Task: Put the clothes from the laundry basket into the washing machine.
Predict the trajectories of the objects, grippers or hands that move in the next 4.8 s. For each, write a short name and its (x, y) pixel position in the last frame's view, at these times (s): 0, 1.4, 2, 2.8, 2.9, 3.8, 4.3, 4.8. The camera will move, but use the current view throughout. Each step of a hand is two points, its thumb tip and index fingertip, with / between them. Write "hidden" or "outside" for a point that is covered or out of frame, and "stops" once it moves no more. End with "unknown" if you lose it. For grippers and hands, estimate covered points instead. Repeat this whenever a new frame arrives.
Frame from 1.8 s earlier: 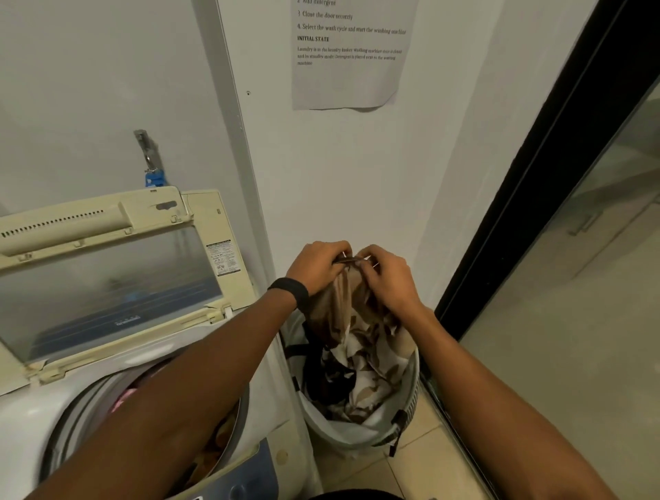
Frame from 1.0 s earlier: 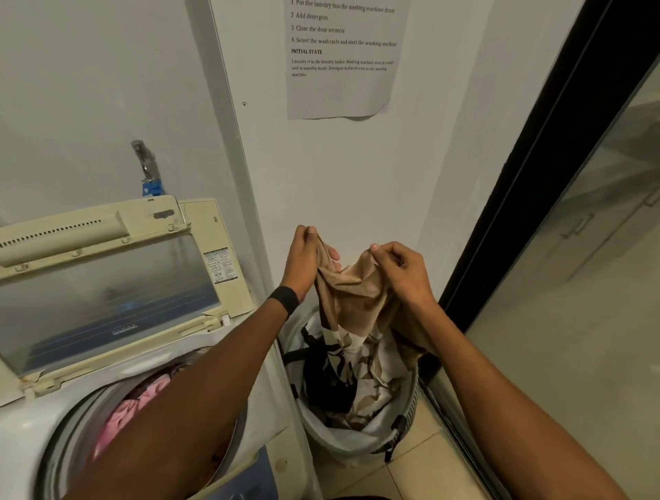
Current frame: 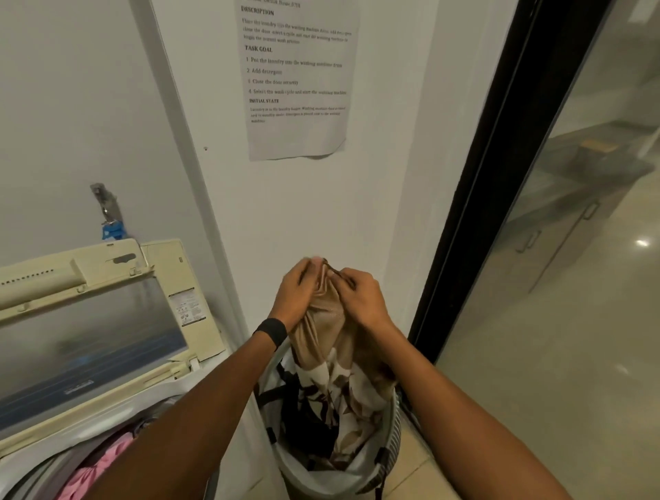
brown and white leaf-patterned satin sheet: (335, 361) (336, 352) (324, 357) (324, 360) (327, 360) (324, 347) (310, 362) (317, 357)
left hand: (319, 260)/(325, 274) (298, 246)/(301, 272) (274, 249)/(291, 270) (271, 244)/(278, 266) (298, 246)/(299, 266) (303, 259)/(311, 258) (269, 246)/(280, 263) (308, 261)/(303, 279)
right hand: (331, 271)/(335, 292) (356, 270)/(362, 293) (347, 300)/(354, 319) (345, 297)/(358, 317) (351, 277)/(366, 298) (339, 253)/(339, 273) (316, 322)/(332, 341) (309, 269)/(305, 272)

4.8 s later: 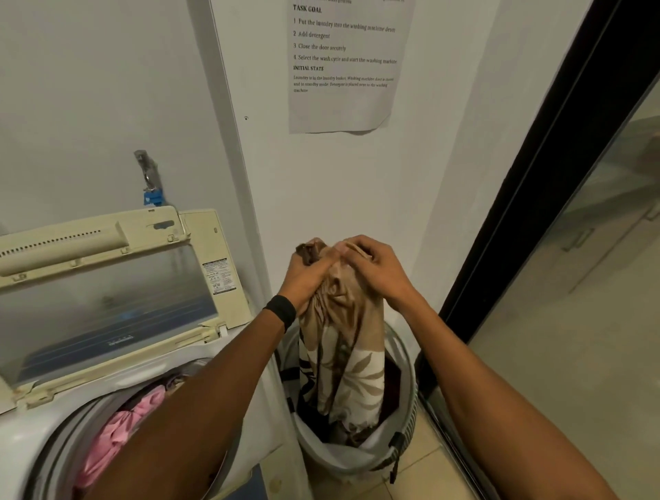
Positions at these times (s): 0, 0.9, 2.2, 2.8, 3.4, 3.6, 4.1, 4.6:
left hand: (341, 241)/(334, 259) (331, 239)/(327, 263) (332, 230)/(343, 240) (333, 235)/(331, 245) (314, 231)/(319, 244) (314, 228)/(319, 241) (338, 238)/(340, 248) (345, 226)/(337, 243)
right hand: (342, 249)/(338, 252) (348, 282)/(363, 301) (349, 235)/(342, 240) (364, 243)/(363, 255) (359, 300)/(374, 304) (369, 222)/(369, 231) (356, 266)/(367, 281) (355, 240)/(344, 247)

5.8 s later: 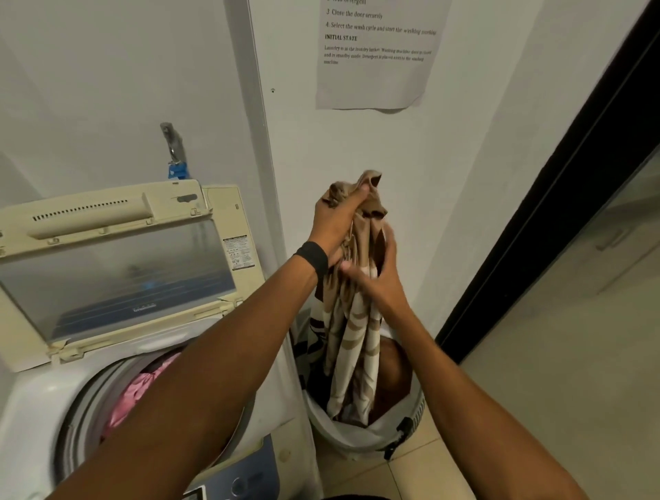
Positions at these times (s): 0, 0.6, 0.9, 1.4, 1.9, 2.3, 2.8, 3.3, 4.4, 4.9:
brown and white leaf-patterned satin sheet: (353, 304) (379, 291) (381, 301) (364, 293) (387, 279) (374, 256) (382, 244) (378, 253) (384, 233) (360, 237)
left hand: (371, 190)/(364, 199) (373, 200)/(367, 187) (389, 225)/(374, 216) (339, 180)/(326, 192) (374, 191)/(364, 184) (370, 176)/(355, 166) (350, 211)/(332, 178) (383, 196)/(356, 185) (386, 220)/(360, 176) (338, 211)/(314, 180)
right hand: (339, 263)/(374, 226) (385, 238)/(390, 216) (375, 255)/(370, 228) (384, 308)/(379, 296) (377, 214)/(387, 196) (351, 277)/(389, 227) (409, 202)/(412, 180) (387, 209)/(390, 180) (411, 200)/(396, 201) (404, 240)/(405, 232)

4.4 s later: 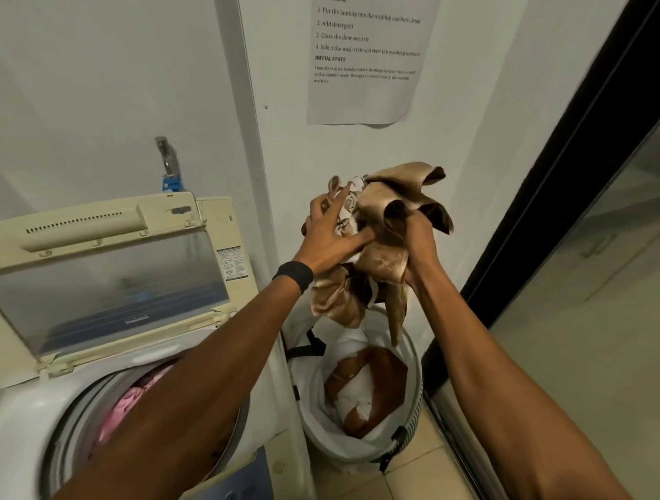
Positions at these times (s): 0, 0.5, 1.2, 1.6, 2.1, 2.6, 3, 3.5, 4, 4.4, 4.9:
brown and white leaf-patterned satin sheet: (374, 242) (351, 246) (140, 336) (156, 403) (189, 419) (171, 432) (181, 408) (174, 424) (198, 427) (175, 417) (162, 412)
left hand: (376, 229)/(350, 188) (329, 221)/(306, 192) (88, 341)/(62, 305) (105, 397)/(99, 395) (171, 397)/(154, 383) (180, 481)/(168, 443) (172, 402)/(171, 367) (168, 435)/(158, 393) (195, 440)/(179, 432) (164, 403)/(160, 391) (233, 337)/(233, 328)
right hand: (399, 211)/(386, 211) (393, 249)/(395, 241) (171, 305)/(158, 312) unknown

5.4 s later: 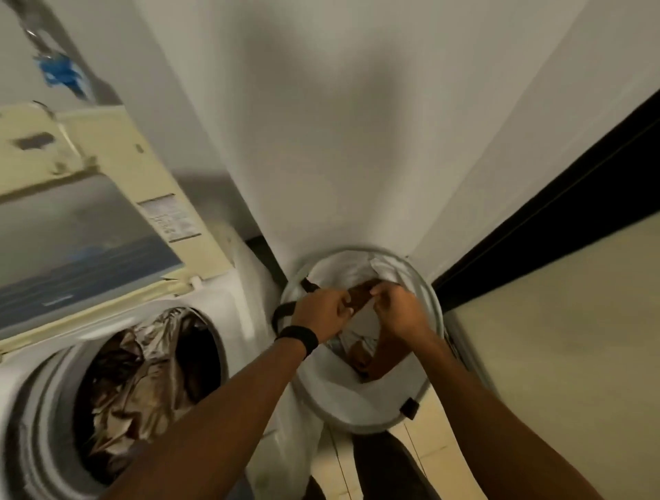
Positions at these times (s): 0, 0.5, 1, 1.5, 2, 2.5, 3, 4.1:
orange cloth: (379, 340) (387, 317) (377, 324) (387, 339) (390, 338) (375, 372) (352, 372) (367, 388)
left hand: (352, 309)/(349, 304) (362, 339)/(363, 340) (378, 345)/(376, 342) (363, 319)/(363, 317) (360, 291)/(355, 292) (380, 264)/(374, 278) (323, 220)/(315, 262) (387, 220)/(388, 203)
right hand: (377, 303)/(372, 296) (379, 340)/(380, 333) (378, 323)/(378, 308) (401, 307)/(396, 291) (392, 284)/(404, 294) (358, 277)/(363, 294) (389, 269)/(413, 289) (364, 221)/(378, 242)

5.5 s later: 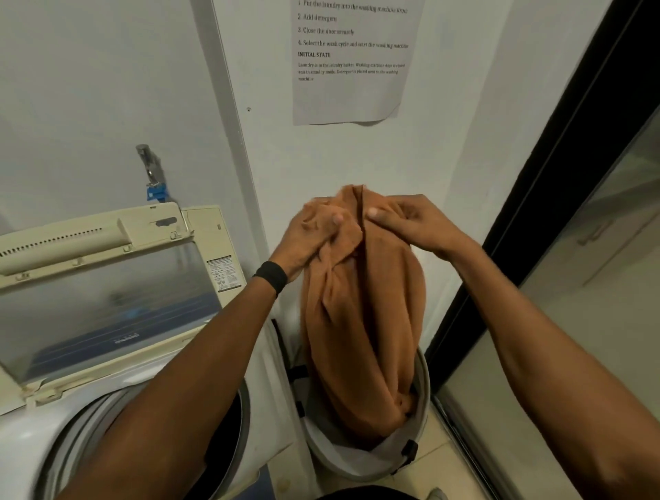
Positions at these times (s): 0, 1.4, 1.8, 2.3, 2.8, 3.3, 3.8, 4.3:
orange cloth: (363, 314) (350, 301) (362, 317) (361, 308) (364, 296) (372, 295) (353, 274) (369, 265)
left hand: (347, 212)/(340, 203) (316, 216)/(310, 196) (375, 233)/(354, 195) (365, 196)/(352, 188) (323, 176)/(311, 142) (374, 237)/(348, 180) (315, 179)/(302, 155) (379, 229)/(339, 172)
right hand: (369, 211)/(377, 231) (404, 213)/(414, 224) (357, 201)/(355, 196) (326, 254)/(371, 219) (382, 288)/(381, 274) (370, 230)/(359, 207) (370, 300)/(369, 300) (359, 205)/(358, 183)

